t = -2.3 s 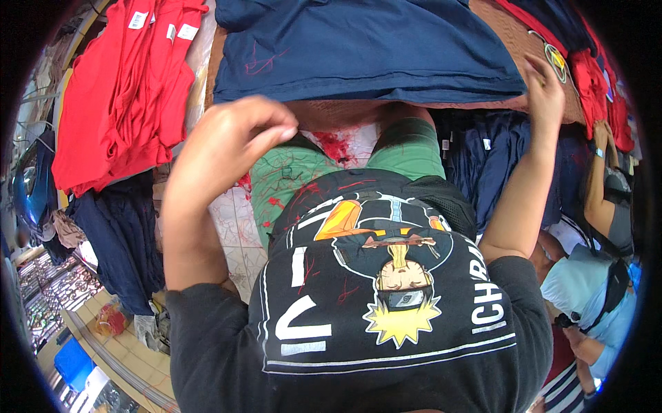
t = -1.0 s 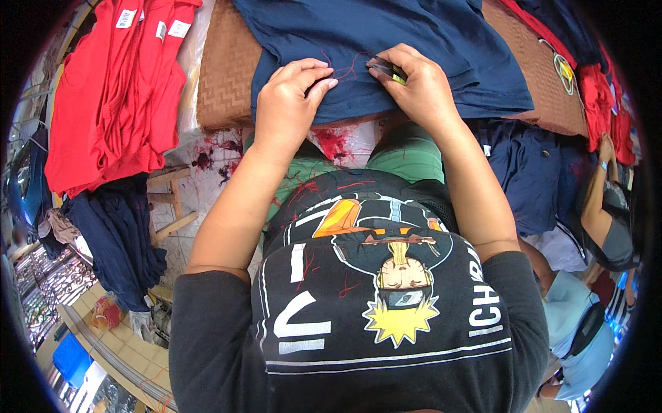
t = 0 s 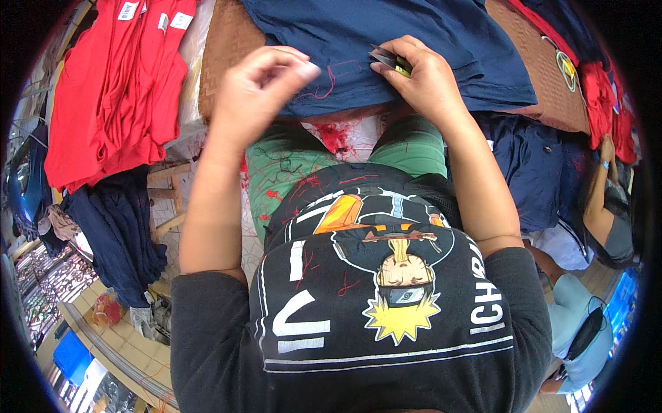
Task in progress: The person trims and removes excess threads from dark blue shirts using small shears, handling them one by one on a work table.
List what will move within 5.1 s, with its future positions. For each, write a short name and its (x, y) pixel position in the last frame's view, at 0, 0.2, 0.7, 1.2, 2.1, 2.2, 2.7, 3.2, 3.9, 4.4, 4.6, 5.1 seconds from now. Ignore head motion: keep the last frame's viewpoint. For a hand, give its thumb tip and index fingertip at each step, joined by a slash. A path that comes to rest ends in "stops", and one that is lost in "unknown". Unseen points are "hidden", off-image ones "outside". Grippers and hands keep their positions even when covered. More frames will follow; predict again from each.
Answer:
dark blue T-shirt: (378, 43) (379, 44) (375, 45) (382, 39) (376, 55) (376, 55) (376, 55) (376, 55) (375, 37) (392, 39) (392, 42) (404, 36)
small yellow-handled thread snips: (391, 62) (371, 60) (352, 77) (340, 71) (375, 42) (380, 40) (448, 29) (431, 49) (447, 55) (454, 30) (483, 26) (404, 61)
left hand: (305, 70)/(299, 74) (332, 92)/(315, 79) (313, 72)/(310, 71) (313, 71)/(312, 71) (267, 103)/(283, 95) (251, 109)/(268, 100) (383, 88)/(387, 66) (210, 145)/(199, 132) (243, 64)/(242, 46) (249, 77)/(251, 82) (203, 120)/(197, 113) (371, 63)/(360, 55)
right hand: (378, 65)/(382, 50) (362, 67)/(364, 45) (352, 83)/(348, 71) (341, 76)/(339, 65) (374, 53)/(369, 36) (382, 48)/(376, 29) (448, 40)/(444, 23) (430, 53)/(422, 41) (427, 57)/(414, 40) (428, 25)/(442, 23) (460, 19)/(475, 12) (394, 66)/(397, 53)

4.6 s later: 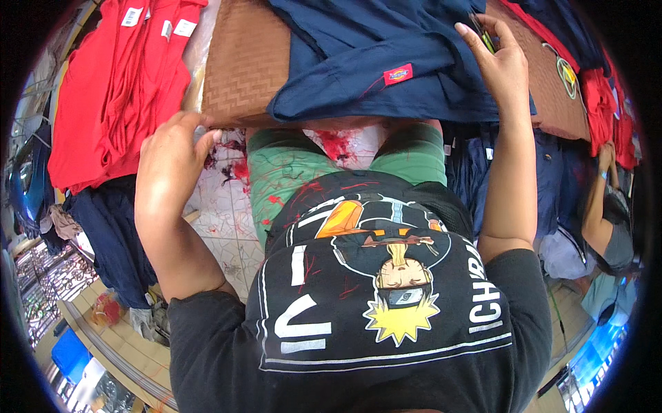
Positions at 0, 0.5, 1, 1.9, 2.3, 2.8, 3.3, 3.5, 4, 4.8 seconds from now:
dark blue T-shirt: (393, 52) (404, 45) (409, 43) (403, 42) (406, 43) (394, 58) (384, 61) (390, 58) (390, 60) (384, 54)
small yellow-handled thread snips: (483, 35) (404, 71) (406, 73) (405, 69) (395, 73) (422, 56) (392, 50) (390, 33) (390, 37) (423, 79)
left hand: (206, 128)/(201, 121) (371, 73)/(361, 65) (395, 91)/(377, 98) (362, 59)/(354, 62) (366, 61)/(358, 64) (167, 104)/(226, 138) (289, 104)/(283, 96) (253, 89)/(255, 88) (299, 110)/(278, 81) (269, 98)/(275, 88)
right hand: (460, 29)/(475, 21) (394, 76)/(397, 63) (395, 80)/(396, 63) (389, 71)/(392, 62) (383, 77)/(392, 71) (403, 64)/(411, 50) (374, 54)/(379, 42) (368, 36)/(381, 31) (366, 42)/(380, 36) (425, 77)/(423, 63)

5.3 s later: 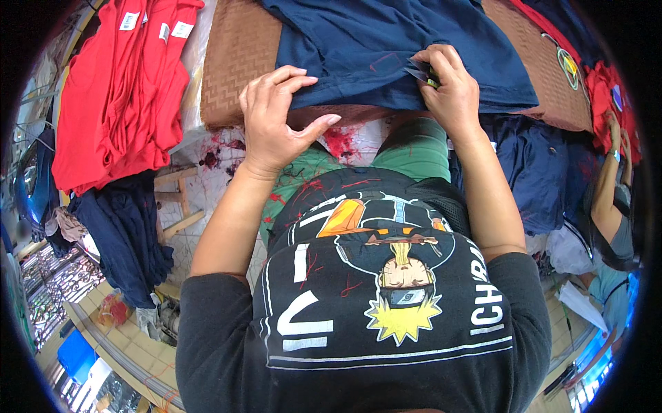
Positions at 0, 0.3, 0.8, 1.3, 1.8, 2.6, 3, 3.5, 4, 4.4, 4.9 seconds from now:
dark blue T-shirt: (383, 50) (387, 46) (391, 45) (390, 33) (391, 36) (391, 43) (380, 26) outside outside outside outside
small yellow-handled thread snips: (422, 74) (422, 74) (425, 77) (394, 77) (375, 88) (466, 48) (502, 37) (536, 34) outside outside outside
left hand: (333, 114)/(310, 81) (344, 93)/(339, 77) (333, 71)/(327, 71) (348, 74)/(341, 74) (356, 82)/(349, 80) (345, 119)/(338, 101) (278, 15)/(282, 13) (62, 76)/(55, 77) (345, 95)/(338, 63) (304, 67)/(309, 58) (297, 85)/(311, 70)
right hand: (423, 76)/(418, 58) (427, 82)/(419, 59) (424, 81)/(421, 64) (386, 88)/(386, 67) (370, 97)/(373, 81) (536, 12)/(538, 1) (480, 36)/(485, 19) (516, 18)/(517, 14) outside outside outside

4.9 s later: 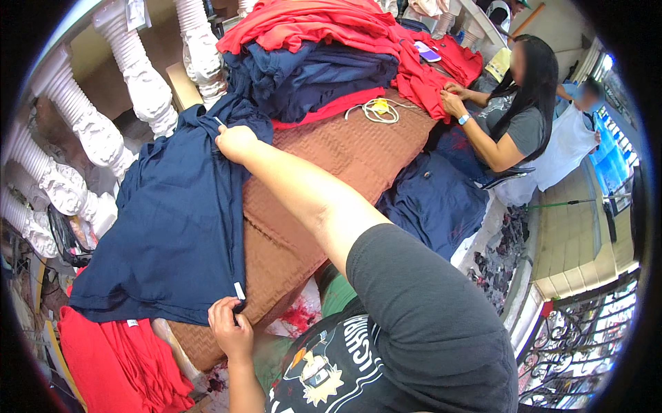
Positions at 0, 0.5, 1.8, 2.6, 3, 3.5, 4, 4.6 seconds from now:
dark blue T-shirt: (176, 222) (192, 235) (212, 293) (219, 302) stops
small yellow-handled thread snips: (220, 124) (289, 218) (314, 227) (326, 248) (313, 241) (326, 232) (319, 232) (318, 256)
left hand: (235, 317)/(236, 303) (152, 368)/(154, 368) (294, 253)/(292, 229) (299, 248)/(293, 254) (293, 243)/(287, 249) (312, 260)/(309, 254) (307, 255)/(308, 259) (307, 256)/(308, 258)
right hand: (223, 147)/(223, 143) (288, 227)/(281, 218) (306, 238)/(301, 229) (314, 263)/(314, 258) (299, 269)/(304, 251) (310, 251)/(314, 246) (320, 243)/(313, 229) (319, 265)/(324, 258)

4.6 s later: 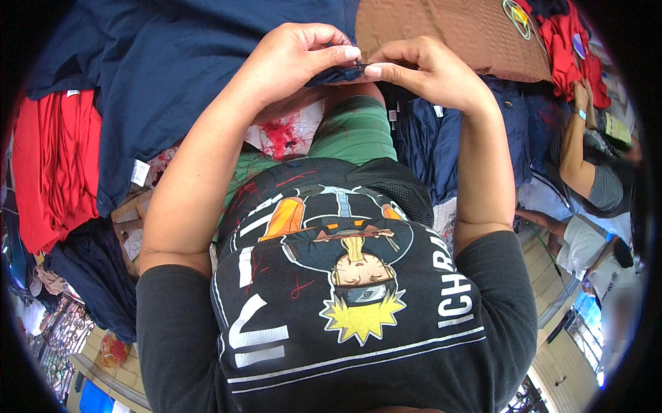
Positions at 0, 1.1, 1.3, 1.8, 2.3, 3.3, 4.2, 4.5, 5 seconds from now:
dark blue T-shirt: (186, 62) (184, 62) (184, 62) (183, 62) (183, 67) (186, 67) (171, 52) (173, 50) (180, 43)
small yellow-handled thread snips: (370, 66) (364, 65) (364, 65) (393, 57) (368, 105) (350, 102) (358, 66) (404, 49) (453, 35)
left hand: (358, 53)/(354, 61) (356, 48)/(354, 55) (356, 50)/(354, 57) (336, 45)/(332, 45) (299, 107)/(296, 99) (306, 116)/(307, 104) (285, 38)/(304, 38) (250, 131)/(283, 100) (322, 47)/(352, 42)
right hand: (367, 75)/(373, 75) (362, 73)/(373, 77) (360, 75)/(374, 75) (375, 67)/(386, 63) (348, 123)/(361, 99) (339, 114)/(352, 102) (333, 75)/(347, 60) (391, 58)/(405, 46) (432, 34)/(427, 28)

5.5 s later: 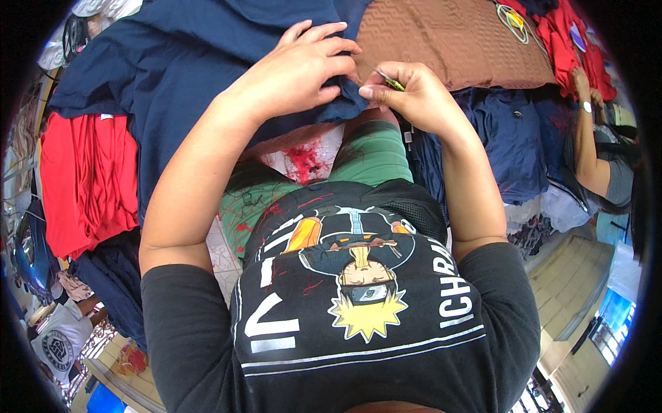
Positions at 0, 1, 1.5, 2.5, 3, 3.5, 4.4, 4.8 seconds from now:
small yellow-handled thread snips: (390, 81) (393, 52) (397, 84) (414, 80) (386, 76) (388, 77) (399, 85) (395, 90)
left hand: (328, 82)/(345, 70) (319, 115)/(320, 95) (337, 91)/(362, 71) (366, 77)/(367, 70) (364, 57)/(359, 49) (361, 75)/(366, 59) (370, 73)/(363, 75) (371, 76)/(365, 76)
right hand: (363, 92)/(368, 90) (371, 40)/(373, 64) (366, 87)/(362, 86) (376, 87)/(386, 90) (356, 82)/(353, 82) (361, 86)/(352, 93) (406, 94)/(405, 82) (393, 97)/(395, 86)

